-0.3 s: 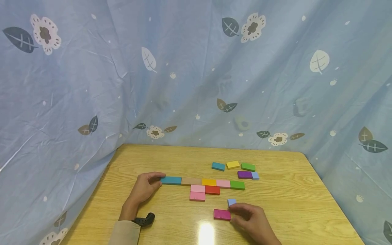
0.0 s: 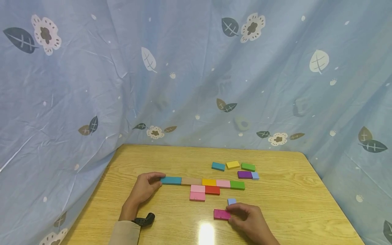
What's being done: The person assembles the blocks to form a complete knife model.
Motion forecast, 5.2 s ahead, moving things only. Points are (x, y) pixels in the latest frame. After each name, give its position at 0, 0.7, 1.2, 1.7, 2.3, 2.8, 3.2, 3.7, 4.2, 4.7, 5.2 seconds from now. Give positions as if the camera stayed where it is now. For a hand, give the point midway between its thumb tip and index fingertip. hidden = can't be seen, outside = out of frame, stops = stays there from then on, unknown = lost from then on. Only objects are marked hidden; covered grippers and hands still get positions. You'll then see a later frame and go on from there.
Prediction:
magenta rectangular block: (222, 214) (218, 204) (214, 200) (213, 200) stops
right hand: (228, 216) (223, 206) (219, 202) (216, 203) (216, 200) (220, 195) (252, 176) (264, 167) (257, 166) stops

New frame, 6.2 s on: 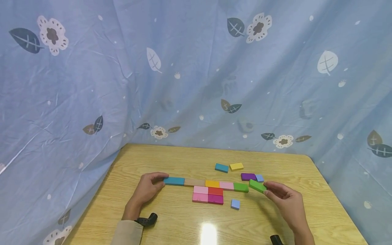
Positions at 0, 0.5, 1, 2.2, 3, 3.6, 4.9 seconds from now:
green rectangular block: (258, 186) (232, 197) (210, 203) (200, 206) stops
left hand: (167, 181) (167, 181) (167, 181) (167, 181) (167, 180) (182, 183) (202, 208)
right hand: (267, 188) (240, 199) (216, 204) (203, 211) (206, 206) (247, 179) (254, 176)

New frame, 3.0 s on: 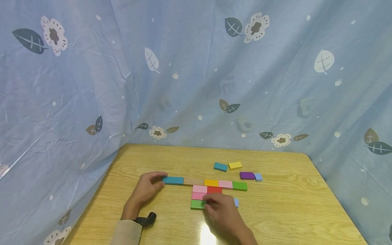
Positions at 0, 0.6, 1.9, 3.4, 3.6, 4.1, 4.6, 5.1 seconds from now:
purple rectangular block: (247, 176) (247, 176) (248, 176) (263, 193) (257, 200) (229, 204) (217, 206) (216, 206)
left hand: (166, 180) (181, 183) (201, 207) stops
right hand: (205, 205) (246, 178) (252, 174) (272, 193) (265, 201) (236, 204) (222, 207) (220, 209)

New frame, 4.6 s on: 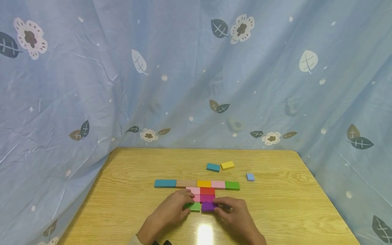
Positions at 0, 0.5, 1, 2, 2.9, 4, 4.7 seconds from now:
left hand: (193, 208) (194, 209) (193, 208) (195, 208) (207, 210) stops
right hand: (214, 208) (213, 209) (212, 209) (212, 207) (240, 163) (231, 164) (233, 166)

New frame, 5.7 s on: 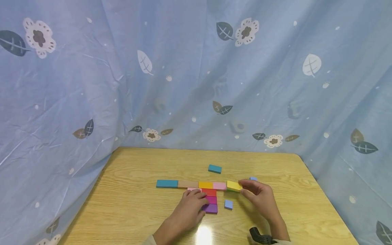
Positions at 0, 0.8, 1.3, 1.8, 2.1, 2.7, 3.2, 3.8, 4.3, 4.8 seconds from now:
yellow rectangular block: (235, 186) (225, 193) stops
right hand: (242, 188) (230, 193) (229, 194) (228, 194) (227, 194) (232, 169) (227, 161) (220, 166) stops

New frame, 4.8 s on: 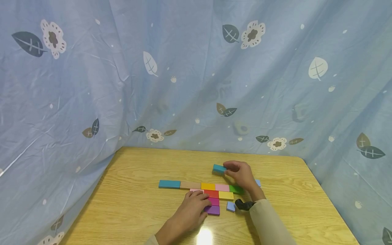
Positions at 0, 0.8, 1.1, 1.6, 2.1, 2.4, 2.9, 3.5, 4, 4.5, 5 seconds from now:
short teal rectangular block: (220, 169) (231, 196) (231, 198) (232, 200) (229, 203) stops
right hand: (225, 170) (237, 198) (236, 199) (236, 202) (234, 204) (232, 204) (232, 204) (232, 203) (231, 203) (243, 190) (262, 178)

